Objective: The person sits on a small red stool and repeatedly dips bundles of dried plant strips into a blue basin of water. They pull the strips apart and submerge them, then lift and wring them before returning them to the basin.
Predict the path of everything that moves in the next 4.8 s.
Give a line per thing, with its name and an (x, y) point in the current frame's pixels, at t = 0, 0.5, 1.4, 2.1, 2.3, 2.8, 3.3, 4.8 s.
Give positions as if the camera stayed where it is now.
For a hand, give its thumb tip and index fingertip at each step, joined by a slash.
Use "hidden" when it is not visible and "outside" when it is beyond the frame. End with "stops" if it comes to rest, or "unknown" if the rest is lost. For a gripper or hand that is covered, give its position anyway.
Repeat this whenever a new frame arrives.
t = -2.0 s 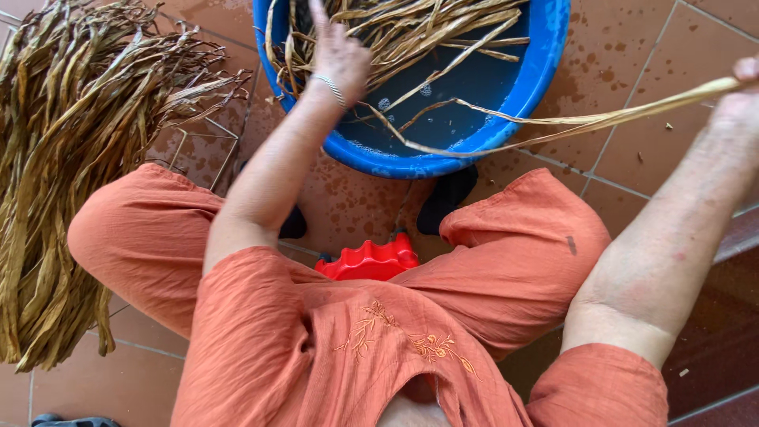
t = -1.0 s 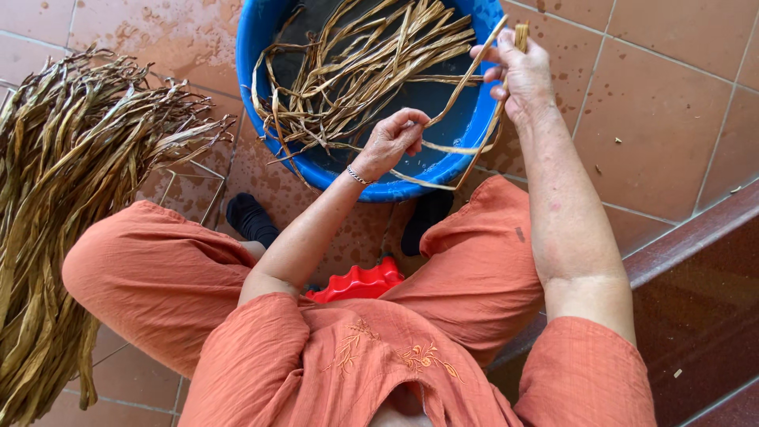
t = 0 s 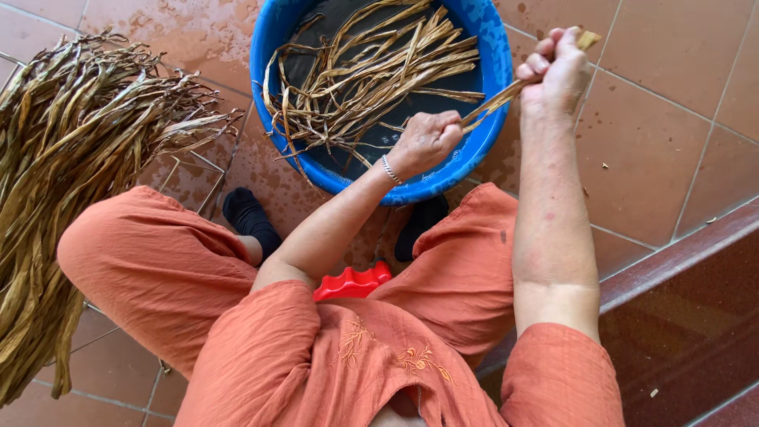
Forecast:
bundle of dried plant strips: (489, 107) (522, 103) (488, 127) (487, 132) (485, 119) (484, 105) (497, 87) (521, 104)
left hand: (452, 125)/(452, 134) (378, 140)/(379, 147) (388, 115)/(390, 90) (421, 88)/(424, 97) (424, 90)/(427, 97) (470, 69)/(478, 73) (484, 85)/(487, 92) (341, 132)/(345, 126)
right hand: (580, 18)/(558, 28) (687, 44)/(672, 39) (528, 50)/(515, 49) (509, 43)/(494, 55) (524, 32)/(504, 38) (505, 36)/(485, 35) (552, 17)/(533, 21) unknown

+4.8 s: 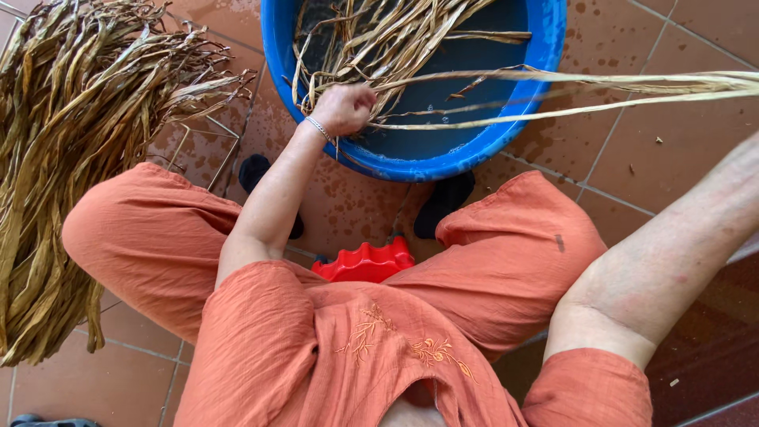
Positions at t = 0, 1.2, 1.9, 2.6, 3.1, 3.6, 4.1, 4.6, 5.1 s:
bundle of dried plant strips: (581, 85) (529, 88) (540, 88) (535, 71) (570, 19) (583, 23) (575, 69) (575, 73) (549, 80)
loose bunch of wet plant strips: (379, 42) (327, 28) stops
left hand: (366, 106)/(371, 97) (242, 45)/outside (411, 49)/(409, 44) outside outside/(569, 5) (511, 72)/(498, 78) (376, 105)/(372, 105) (363, 87)/(372, 80) (433, 64)/(438, 28)

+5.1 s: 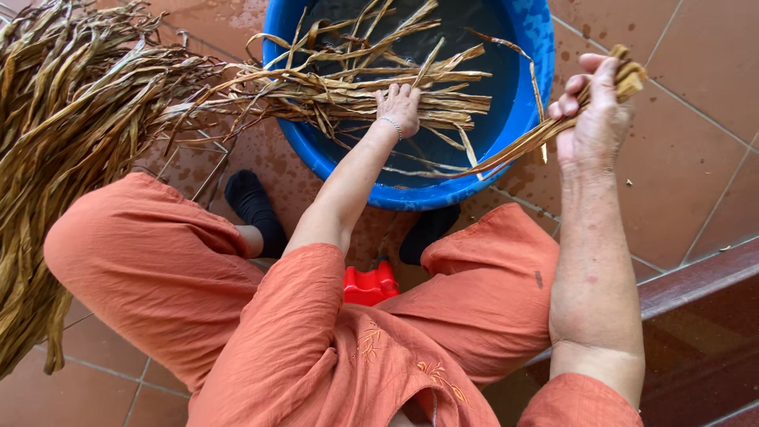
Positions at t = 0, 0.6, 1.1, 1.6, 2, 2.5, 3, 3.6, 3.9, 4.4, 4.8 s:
bundle of dried plant strips: (522, 145) (509, 155) (476, 155) (517, 122) (532, 137) (523, 140) (517, 152) (508, 136) (491, 147) (506, 121) (523, 125)
left hand: (419, 114)/(425, 83) (447, 169)/(468, 138) (490, 98)/(491, 103) (442, 154)/(439, 159) (368, 154)/(366, 158) (391, 94)/(397, 80) (413, 73)/(412, 72) (421, 147)/(429, 144) (469, 93)/(479, 97) (481, 131)/(483, 147) (448, 169)/(446, 179)
right hand: (614, 59)/(591, 63) (532, 68)/(522, 67) (510, 69)/(492, 78) (692, 33)/(668, 37) outside/(746, 103) (629, 62)/(606, 63) (548, 65)/(534, 76) (556, 44)/(553, 43) (487, 71)/(489, 69) (588, 33)/(564, 45) (685, 37)/(662, 40)

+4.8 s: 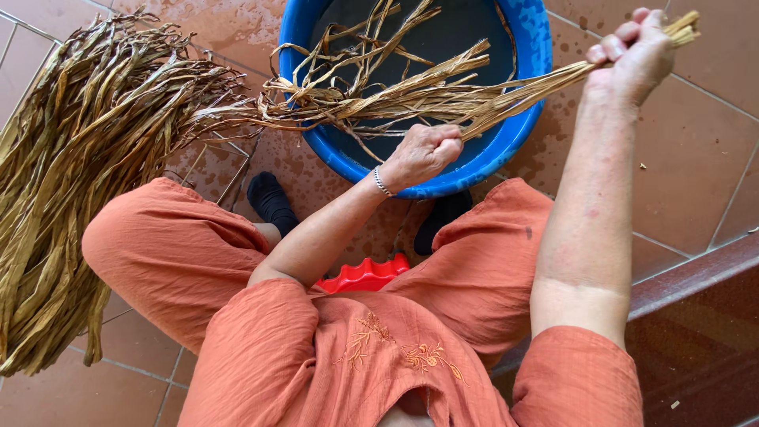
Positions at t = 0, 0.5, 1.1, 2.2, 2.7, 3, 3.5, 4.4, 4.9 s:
bundle of dried plant strips: (522, 95) (528, 111) (543, 123) (511, 135) (478, 129) (476, 128) (474, 114) (477, 105) (478, 113)
left hand: (453, 139)/(452, 150) (403, 148)/(400, 159) (380, 141)/(375, 138) (415, 86)/(414, 85) (429, 146)/(438, 139) (427, 95)/(434, 80) (444, 48)/(451, 51) (485, 45)/(498, 44) (505, 44)/(502, 69)
right hand: outside/(648, 5) (732, 51)/(719, 43) (683, 51)/(663, 57) (507, 70)/(499, 78) (489, 54)/(476, 59) (454, 71)/(459, 62) (463, 41)/(454, 45) (499, 20)/(481, 34) (534, 1)/(516, 15)

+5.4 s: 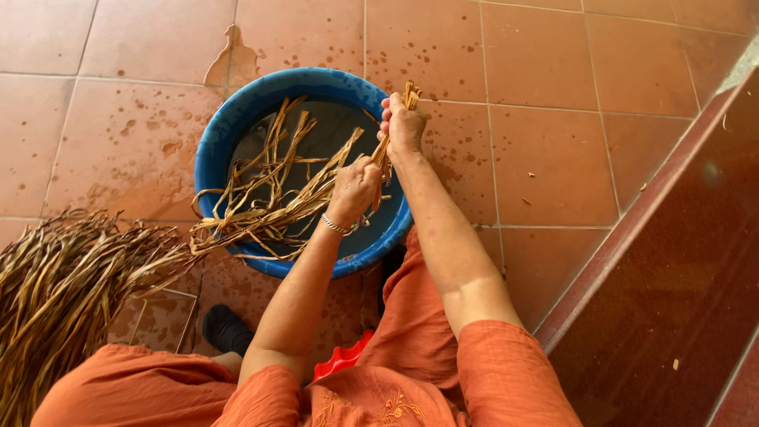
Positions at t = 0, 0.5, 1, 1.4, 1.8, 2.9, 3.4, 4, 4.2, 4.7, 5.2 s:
bundle of dried plant strips: (379, 160) (399, 163) (437, 165) (423, 162) (402, 173) (397, 195) (369, 199) (346, 218) (350, 212) (352, 203) (344, 202)
left hand: (368, 168)/(376, 183) (356, 206)/(361, 213) (329, 239)/(330, 244) (312, 247)/(310, 237) (322, 191)/(323, 182) (317, 166)/(316, 166) (331, 197)/(339, 200) (314, 181)/(324, 181) (318, 173)/(325, 176) (331, 156)/(336, 151) (332, 156)/(340, 157)
right hand: (399, 87)/(392, 98) (451, 91)/(446, 93) (535, 104)/(524, 107) (502, 82)/(486, 90) (399, 119)/(404, 114) (377, 143)/(377, 148) (351, 136)/(346, 141) (316, 166)/(313, 161) (321, 157)/(312, 156) (327, 142)/(317, 144) (340, 123)/(333, 130)

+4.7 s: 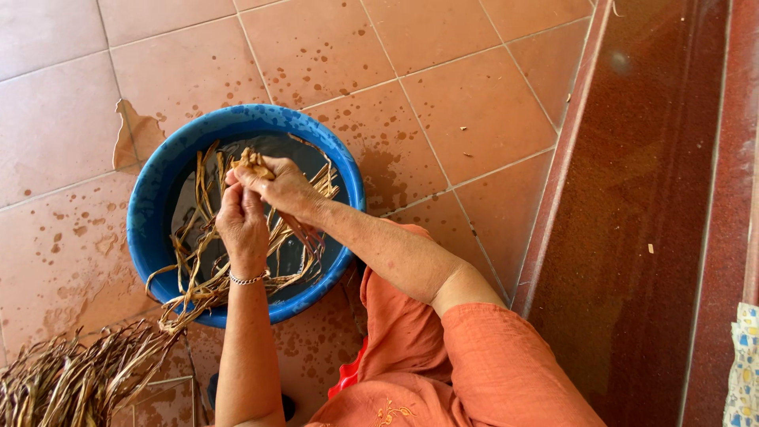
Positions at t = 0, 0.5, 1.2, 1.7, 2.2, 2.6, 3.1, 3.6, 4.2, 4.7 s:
bundle of dried plant strips: (291, 219) (285, 222) (322, 174) (338, 159) (348, 159) (318, 168) (324, 185) (312, 181) (298, 171) (303, 139)
left hand: (248, 184)/(253, 178) (251, 184)/(262, 182) (300, 234)/(304, 239) (295, 255)/(296, 261) (264, 269)/(262, 272) (267, 216)/(261, 206) (260, 193)/(263, 196) (268, 196)/(282, 192) (274, 142)/(273, 131) (299, 161)/(301, 156)
right hand: (239, 173)/(232, 179) (247, 150)/(245, 159) (358, 78)/(362, 87) (405, 59)/(397, 64) (429, 48)/(426, 54) (298, 124)/(296, 130) (283, 152)/(288, 156) (269, 139)/(266, 137) (264, 118)/(262, 133) (301, 62)/(299, 79)

